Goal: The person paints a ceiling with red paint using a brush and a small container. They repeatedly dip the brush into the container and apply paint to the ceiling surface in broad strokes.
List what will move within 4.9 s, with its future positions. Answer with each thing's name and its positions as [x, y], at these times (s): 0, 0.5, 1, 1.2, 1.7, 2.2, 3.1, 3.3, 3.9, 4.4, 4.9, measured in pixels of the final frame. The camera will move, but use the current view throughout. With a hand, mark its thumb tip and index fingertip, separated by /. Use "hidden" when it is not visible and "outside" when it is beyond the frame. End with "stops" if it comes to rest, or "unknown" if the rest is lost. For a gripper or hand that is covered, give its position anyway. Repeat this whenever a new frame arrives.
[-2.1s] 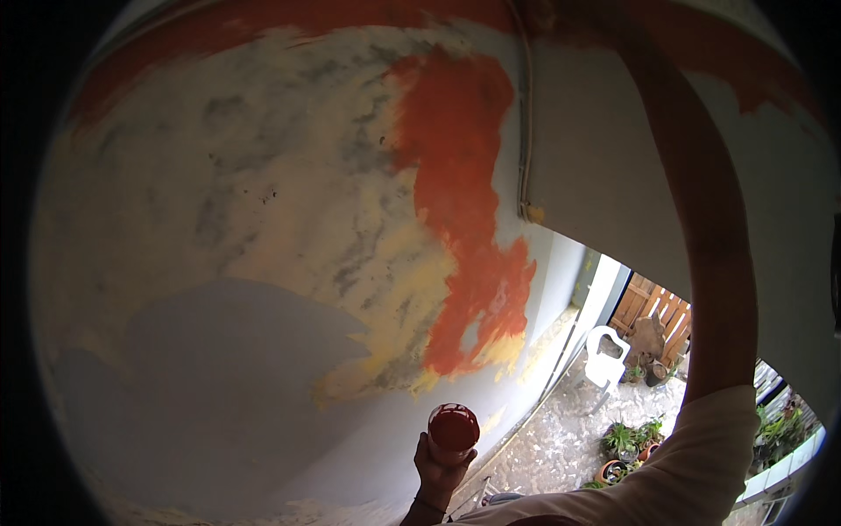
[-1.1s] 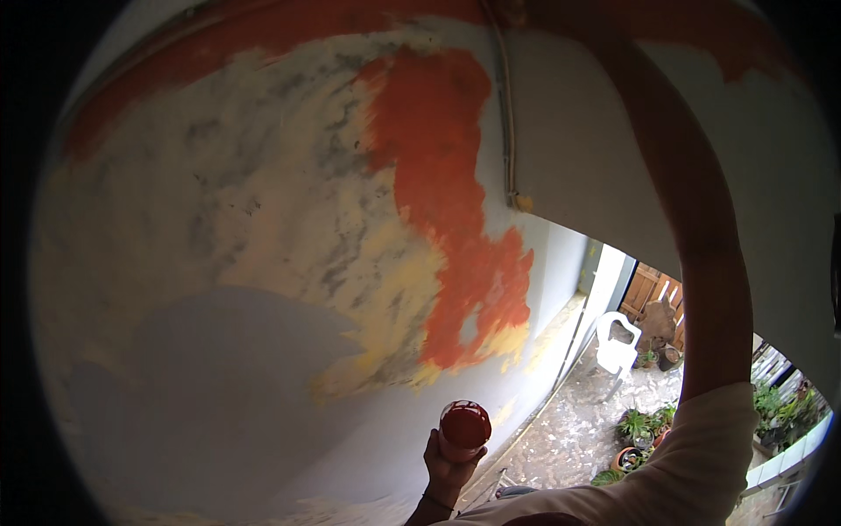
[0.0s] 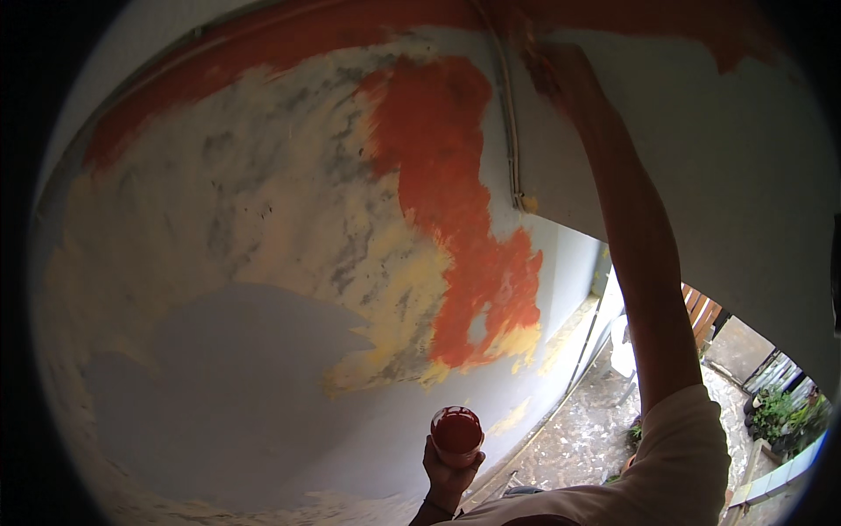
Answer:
small cup of red paint: [456, 435] [448, 439] [439, 438] [431, 438] stops
paintbrush with red-tipped wooden handle: [530, 43] [538, 42] [585, 66] [563, 108] [486, 37] [493, 21] [474, 21] [466, 26] [486, 24] [501, 43] [520, 71]
left hand: [423, 436]/[453, 418] [417, 441]/[445, 423] [411, 439]/[441, 422] [404, 438]/[434, 422] [404, 445]/[436, 427] [397, 441]/[430, 423] [401, 444]/[432, 424] [402, 447]/[433, 426] [403, 443]/[433, 423] [403, 445]/[433, 425] [408, 445]/[431, 429]
right hand: [533, 41]/[526, 51] [548, 46]/[538, 48] [582, 81]/[565, 85] [561, 139]/[558, 134] [486, 65]/[483, 35] [499, 41]/[487, 19] [468, 38]/[462, 14] [468, 53]/[461, 31] [493, 39]/[488, 18] [505, 47]/[499, 31] [524, 75]/[523, 60]

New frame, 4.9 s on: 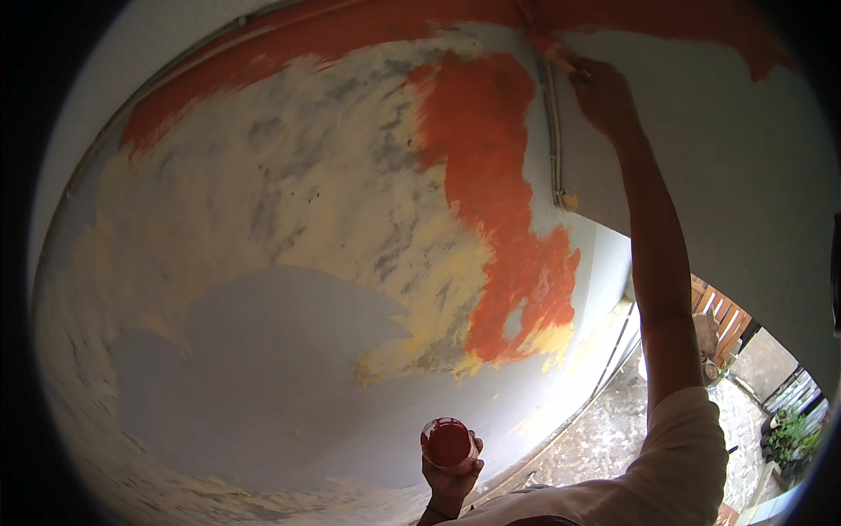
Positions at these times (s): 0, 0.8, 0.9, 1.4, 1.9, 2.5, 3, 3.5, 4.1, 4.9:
small cup of red paint: [448, 444] [450, 441] [450, 444] [437, 445] stops
paintbrush with red-tipped wooden handle: [561, 59] [447, 40] [363, 58] [248, 63] [302, 24] [329, 34] [346, 32] [434, 15] [452, 35] [465, 18]
left hand: [425, 443]/[451, 429] [421, 442]/[451, 426] [420, 446]/[450, 428] [406, 450]/[433, 431] [402, 454]/[424, 431] [404, 454]/[427, 434] [402, 452]/[428, 432] [403, 452]/[431, 433] [403, 450]/[431, 432] [406, 444]/[434, 427]
right hand: [565, 64]/[564, 48] [460, 64]/[451, 28] [399, 87]/[380, 52] [278, 72]/[256, 57] [350, 32]/[329, 8] [376, 38]/[340, 28] [385, 37]/[352, 25] [465, 26]/[438, 7] [479, 42]/[468, 16] [491, 24]/[485, 8]

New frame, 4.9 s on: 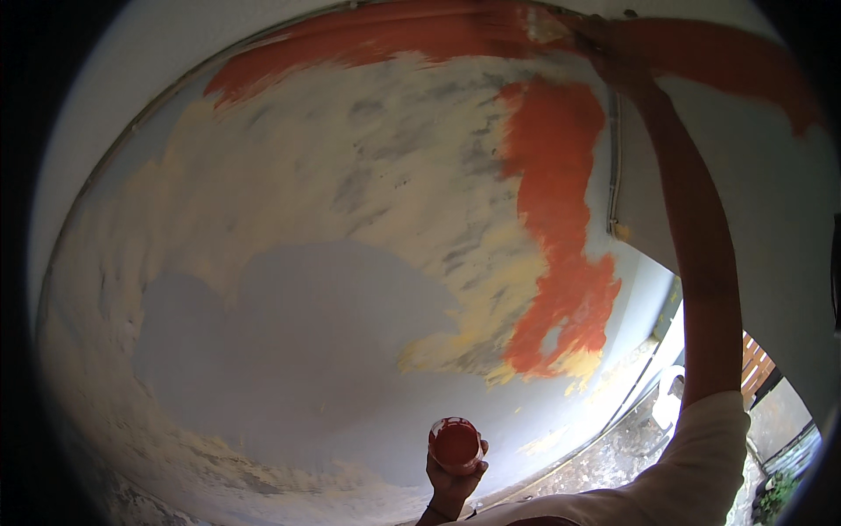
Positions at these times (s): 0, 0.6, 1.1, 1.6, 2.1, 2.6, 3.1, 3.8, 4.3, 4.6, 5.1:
small cup of red paint: [455, 444] [454, 447] [448, 453] [449, 451] [423, 463] [426, 458] [440, 455] [437, 449] [438, 448] [435, 451] [446, 442]
paintbrush with red-tipped wooden handle: [552, 28] [590, 45] [588, 48] [493, 79] [475, 401] [494, 428] [511, 413] [507, 354] [390, 109] [403, 127] [483, 351]
left hand: [425, 440]/[458, 428] [426, 442]/[458, 430] [420, 449]/[450, 437] [421, 448]/[449, 435] [405, 463]/[429, 448] [418, 456]/[436, 439] [412, 457]/[438, 439] [405, 459]/[430, 438] stops
right hand: [576, 38]/[571, 21] [574, 78]/[579, 76] [575, 64]/[581, 50] [499, 109]/[509, 97] [501, 413]/[490, 398] [502, 443]/[489, 434] [521, 392]/[515, 403] [525, 347]/[523, 343] [407, 107]/[408, 92] [425, 117]/[423, 103] [506, 332]/[496, 319]

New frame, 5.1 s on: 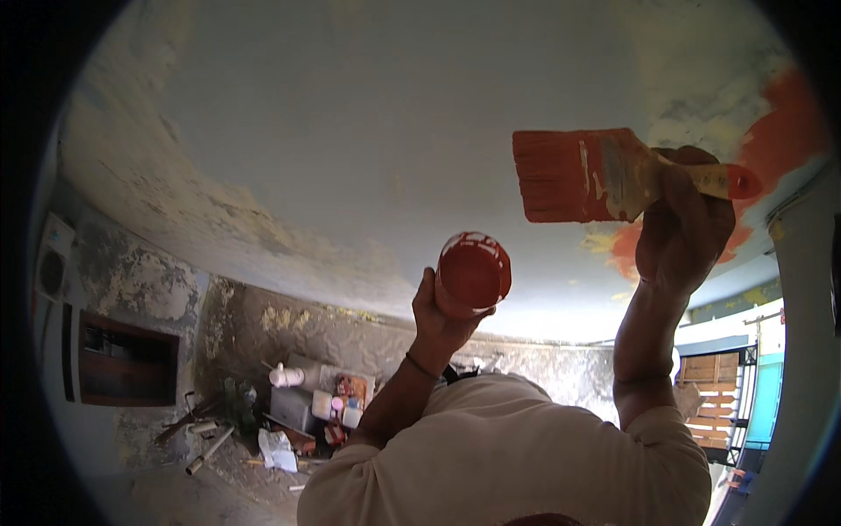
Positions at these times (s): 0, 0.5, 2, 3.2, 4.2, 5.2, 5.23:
small cup of red paint: [473, 274] [457, 288] [455, 290] [457, 292] [456, 294] stops
paintbrush with red-tipped wooden handle: [631, 178] [619, 227] [683, 110] [675, 124] [639, 155] [662, 188] [659, 185]
left hand: [416, 269]/[459, 251] [416, 278]/[457, 265] [415, 280]/[458, 267] [425, 274]/[468, 266] [425, 278]/[468, 268] [424, 283]/[469, 277] [425, 283]/[470, 277]
right hand: [681, 178]/[678, 149] [639, 235]/[645, 224] [680, 132]/[698, 128] [676, 143]/[687, 127] [627, 177]/[633, 170] [646, 204]/[663, 208] [643, 201]/[658, 204]

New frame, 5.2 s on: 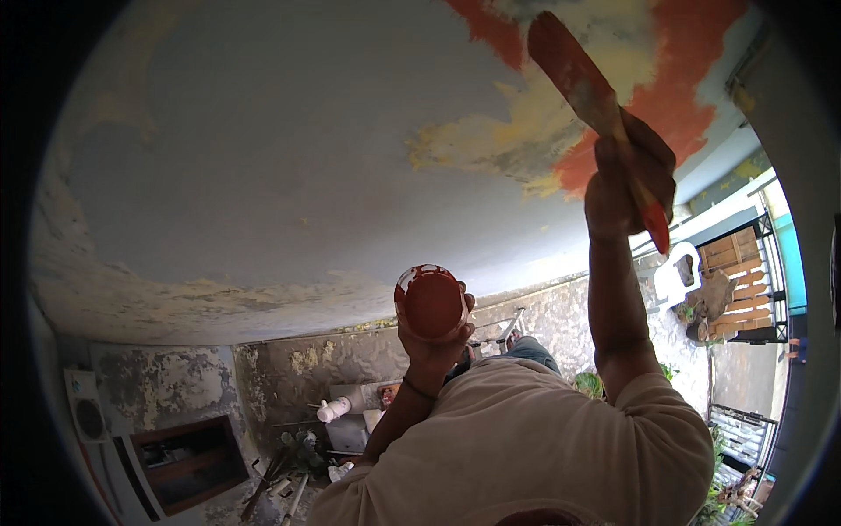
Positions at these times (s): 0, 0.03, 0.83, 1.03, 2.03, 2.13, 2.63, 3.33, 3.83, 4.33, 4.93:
small cup of red paint: [430, 301] [431, 301] [421, 295] [424, 297] [423, 294] [417, 298] [413, 294] [421, 295] [425, 295] [418, 291] [404, 298]
paintbrush with red-tipped wooden handle: [605, 116] [600, 113] [572, 113] [562, 166] outside outside outside outside [550, 15] outside outside
left hand: [397, 297]/[437, 274] [398, 297]/[439, 274] [389, 291]/[433, 269] [390, 289]/[434, 268] [388, 293]/[419, 264] [383, 296]/[412, 268] [379, 297]/[408, 268] [384, 293]/[420, 272] [386, 295]/[422, 273] [381, 295]/[416, 268] [370, 304]/[401, 277]
right hand: [592, 140]/[613, 142] [587, 137]/[606, 139] [567, 140]/[582, 136] [564, 175]/[576, 168] outside outside [575, 14]/outside [582, 17]/outside [591, 28]/[597, 15] [688, 4]/[698, 0] outside

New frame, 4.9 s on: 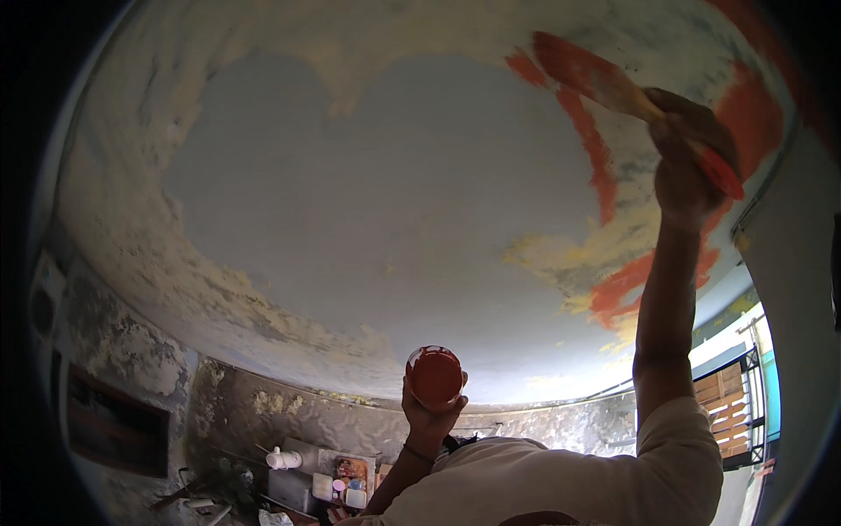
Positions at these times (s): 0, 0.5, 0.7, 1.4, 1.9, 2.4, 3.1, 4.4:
small cup of red paint: [434, 376] [437, 376] [443, 377] [443, 379] [448, 377] [450, 365] [453, 374] [466, 380]
paintbrush with red-tipped wooden handle: [627, 97] [596, 93] [646, 145] [670, 236] [588, 311] [594, 293] [532, 334] [509, 374]
left hand: [400, 373]/[436, 357] [407, 371]/[441, 354] [410, 369]/[446, 353] [408, 376]/[446, 361] [416, 374]/[453, 358] [411, 370]/[444, 350] [402, 379]/[436, 352] [411, 390]/[441, 360]
right hand: [650, 122]/[667, 120] [628, 120]/[637, 108] [664, 155]/[672, 141] [692, 259]/[696, 254] [609, 317]/[605, 316] [626, 294]/[616, 284] [555, 318]/[553, 296] [518, 376]/[523, 358]

